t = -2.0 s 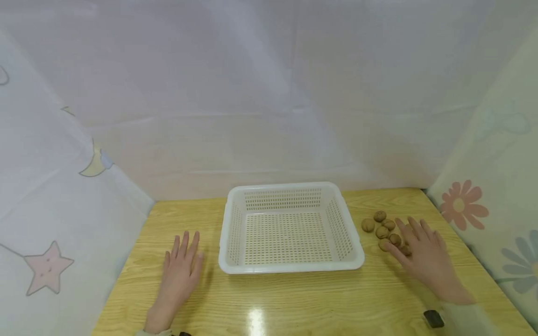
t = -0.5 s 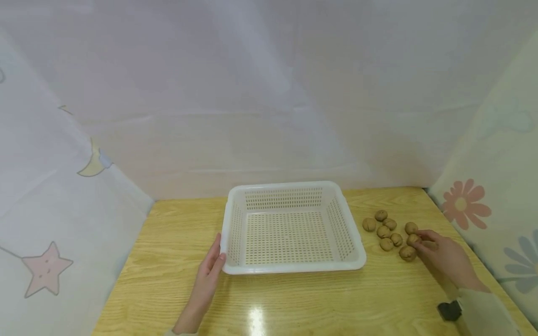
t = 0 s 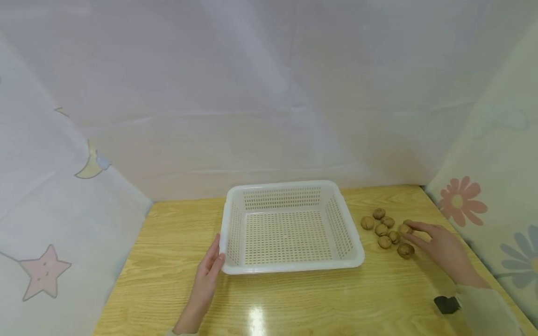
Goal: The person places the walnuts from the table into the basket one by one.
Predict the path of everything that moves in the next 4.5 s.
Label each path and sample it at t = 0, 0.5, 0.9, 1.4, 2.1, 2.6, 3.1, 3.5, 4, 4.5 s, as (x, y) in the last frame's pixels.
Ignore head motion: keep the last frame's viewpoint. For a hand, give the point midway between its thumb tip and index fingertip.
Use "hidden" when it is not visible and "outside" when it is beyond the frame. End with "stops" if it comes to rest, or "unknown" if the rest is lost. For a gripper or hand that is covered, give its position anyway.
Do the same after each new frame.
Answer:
brown walnut: (404, 230) (385, 220) (362, 205) (323, 196) (273, 195) (260, 215) (257, 218) stops
right hand: (413, 230) (393, 220) (369, 207) (329, 198) (277, 198) (262, 217) (259, 219) (267, 210) (295, 203) (335, 205)

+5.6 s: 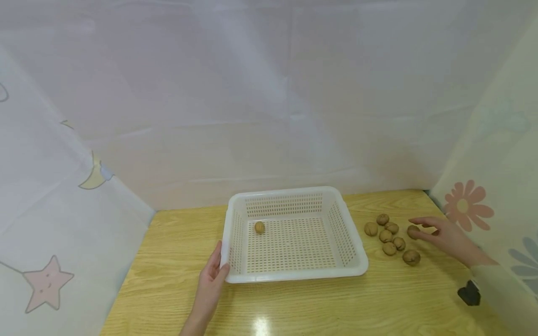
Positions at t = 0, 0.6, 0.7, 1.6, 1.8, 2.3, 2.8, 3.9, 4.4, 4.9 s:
brown walnut: (413, 231) (414, 230) (414, 230) (395, 220) (387, 217) (360, 209) (322, 207) (274, 222) (271, 227) (270, 227)
right hand: (418, 228) (422, 230) (422, 230) (404, 222) (395, 218) (367, 210) (328, 209) (279, 226) (277, 228) (287, 218)

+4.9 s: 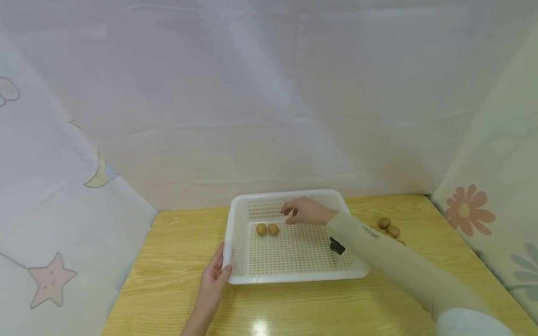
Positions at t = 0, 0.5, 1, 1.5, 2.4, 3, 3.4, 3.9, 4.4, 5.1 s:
brown walnut: (400, 247) (400, 247) (400, 247) (400, 247) (400, 247) (400, 245) (399, 242) (391, 236) (373, 226) (328, 213)
right hand: (289, 220) (310, 213) (342, 214) (373, 220) (409, 242) (406, 245) (407, 244) (398, 236) (380, 226) (333, 214)

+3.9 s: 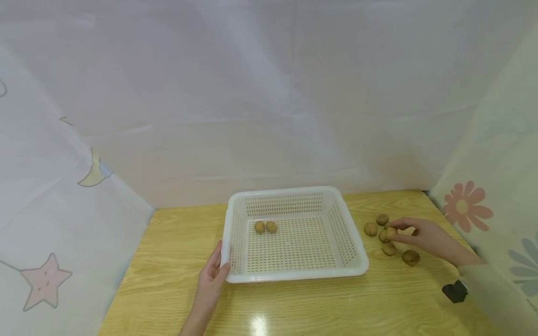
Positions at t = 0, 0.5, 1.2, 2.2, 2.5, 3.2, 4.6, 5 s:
brown walnut: (390, 233) (372, 223) (327, 211) (282, 215) (281, 221) stops
right hand: (397, 234) (379, 224) (331, 212) (286, 215) (284, 223) (290, 219) (371, 218) (393, 222)

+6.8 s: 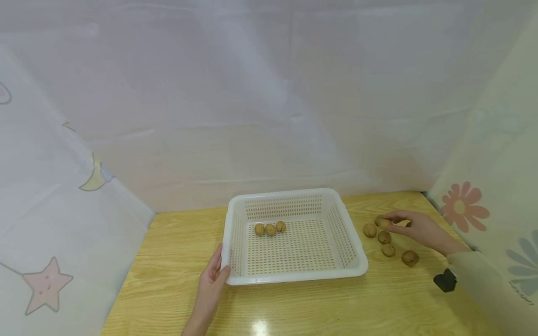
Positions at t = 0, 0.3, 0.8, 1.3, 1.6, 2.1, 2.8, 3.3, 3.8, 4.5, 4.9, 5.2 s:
brown walnut: (386, 224) (377, 220) (351, 211) (320, 209) (304, 210) (293, 214) (290, 225) stops
right hand: (391, 224) (384, 219) (356, 211) (325, 210) (307, 211) (294, 217) (293, 226) (297, 217) (323, 212) (369, 214) (388, 214) (389, 217)

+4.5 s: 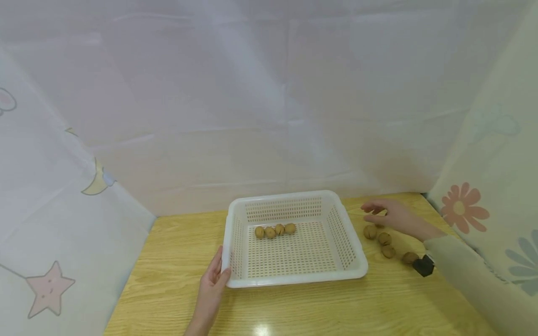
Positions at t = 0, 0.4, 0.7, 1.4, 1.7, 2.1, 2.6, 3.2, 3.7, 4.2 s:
brown walnut: (380, 222) (380, 222) (380, 222) (381, 223) (381, 222) (375, 219) (359, 215) (317, 215) (282, 224) (272, 244)
right hand: (369, 215) (388, 215) (389, 218) (385, 221) (384, 220) (379, 219) (363, 215) (321, 216) (285, 226) (273, 246)

